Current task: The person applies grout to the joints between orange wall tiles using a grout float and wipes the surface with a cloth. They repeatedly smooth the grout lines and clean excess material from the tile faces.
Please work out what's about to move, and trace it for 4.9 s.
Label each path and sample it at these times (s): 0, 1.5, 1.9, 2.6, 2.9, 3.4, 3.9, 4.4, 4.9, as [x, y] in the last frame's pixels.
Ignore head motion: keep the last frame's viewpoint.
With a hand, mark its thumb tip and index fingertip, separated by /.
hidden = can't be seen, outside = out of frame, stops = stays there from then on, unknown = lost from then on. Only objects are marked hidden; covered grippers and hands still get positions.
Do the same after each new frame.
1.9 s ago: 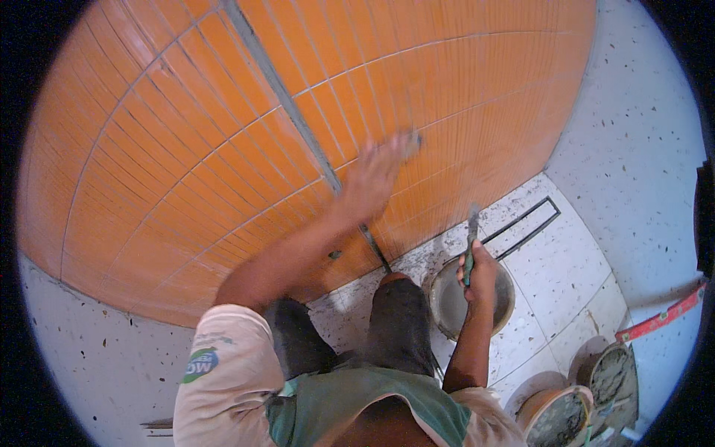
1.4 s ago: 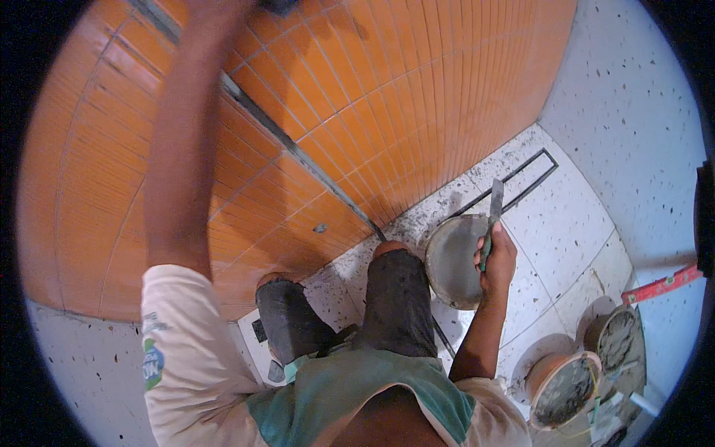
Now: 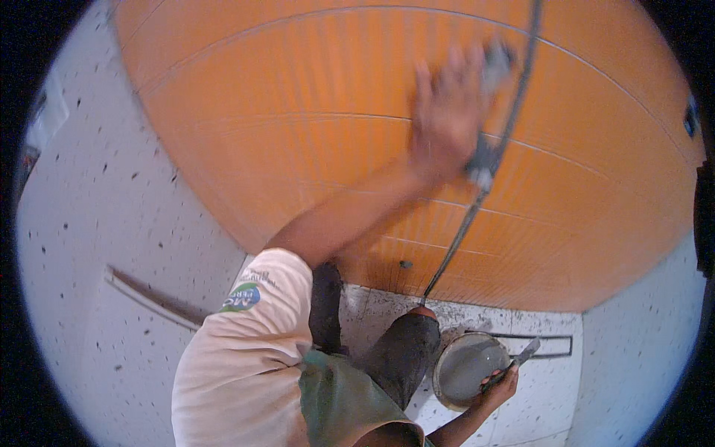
green-handled putty knife: [515, 362] outside outside outside outside [394, 33] [438, 62] [374, 62] [420, 48]
dark gray cloth: [487, 117] [370, 266] [375, 268] [377, 270] [378, 269] [341, 235] [240, 162] [152, 132] [193, 103]
left hand: [474, 106]/[483, 76] [367, 279]/[373, 269] [372, 282]/[377, 271] [372, 284]/[379, 273] [375, 283]/[381, 273] [343, 257]/[342, 241] [229, 150]/[214, 138] [162, 142]/[152, 132] [211, 59]/[204, 45]
right hand: [518, 362]/[507, 362] outside outside outside outside [394, 56]/[404, 5] [434, 90]/[461, 38] [374, 83]/[397, 36] [408, 69]/[434, 31]

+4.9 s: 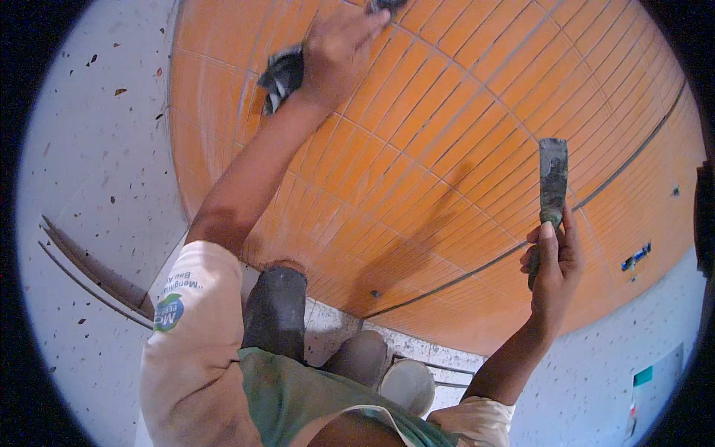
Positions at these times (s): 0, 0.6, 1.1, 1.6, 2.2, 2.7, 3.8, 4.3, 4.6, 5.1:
green-handled putty knife: [550, 212] [550, 216] [665, 103] hidden hidden hidden hidden hidden hidden hidden
dark gray cloth: [299, 65] [334, 74] hidden hidden hidden hidden hidden hidden hidden hidden
left hand: [360, 37]/[372, 19] [365, 63]/[383, 44] unknown
right hand: [546, 227]/[556, 202] [540, 230]/[554, 207] [664, 107]/[658, 108] unknown

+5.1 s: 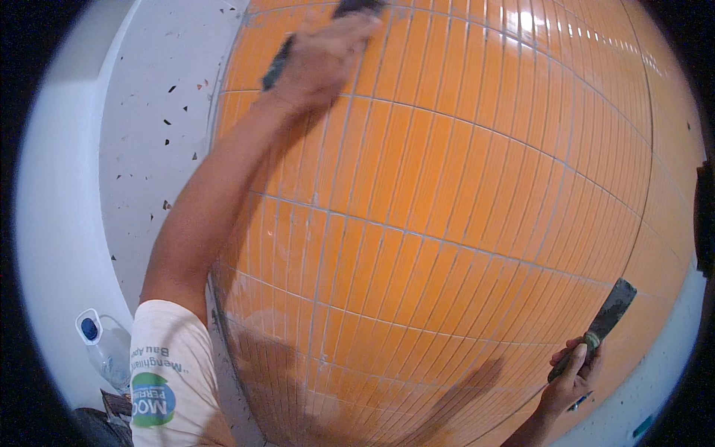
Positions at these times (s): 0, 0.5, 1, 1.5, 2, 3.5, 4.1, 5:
green-handled putty knife: [595, 332] [608, 326] [642, 338] [657, 339] [622, 347] [591, 141] [582, 196] [567, 233]
dark gray cloth: [313, 36] [457, 56] [459, 48] [466, 166] [352, 403] outside outside outside
left hand: [353, 38]/[368, 21] [517, 73]/[526, 60] [547, 51]/[548, 43] [550, 118]/[556, 95] [355, 418]/[359, 404] outside/[311, 445] outside outside
right hand: [585, 347]/[590, 334] [596, 342]/[602, 330] [633, 351]/[637, 338] [647, 349]/[648, 339] [617, 362]/[622, 341] [596, 160]/[597, 145] [585, 216]/[591, 189] [561, 257]/[576, 225]

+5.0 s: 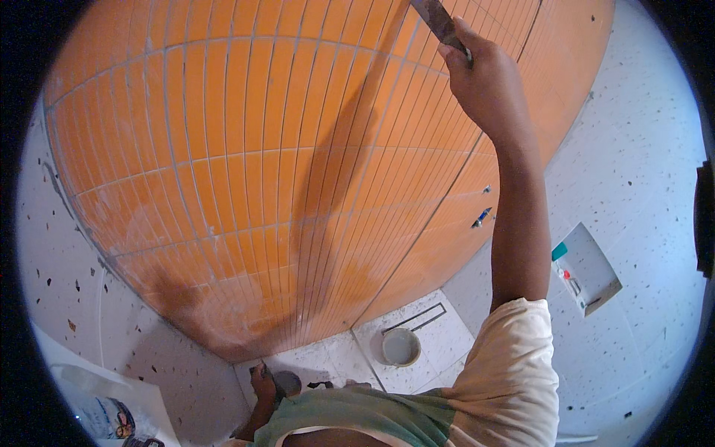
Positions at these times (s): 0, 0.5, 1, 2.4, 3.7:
green-handled putty knife: [445, 29] [441, 52] [420, 108] [367, 252] [345, 246]
dark gray cloth: [273, 382] [277, 383] [269, 382] [268, 397] [263, 397]
left hand: [266, 372]/[264, 363] [268, 371]/[266, 363] [261, 379]/[260, 370] [257, 390]/[255, 379] [253, 392]/[250, 380]
right hand: [441, 48]/[454, 25] [441, 69]/[451, 45] [426, 128]/[432, 101] [368, 270]/[372, 244] [347, 264]/[351, 244]

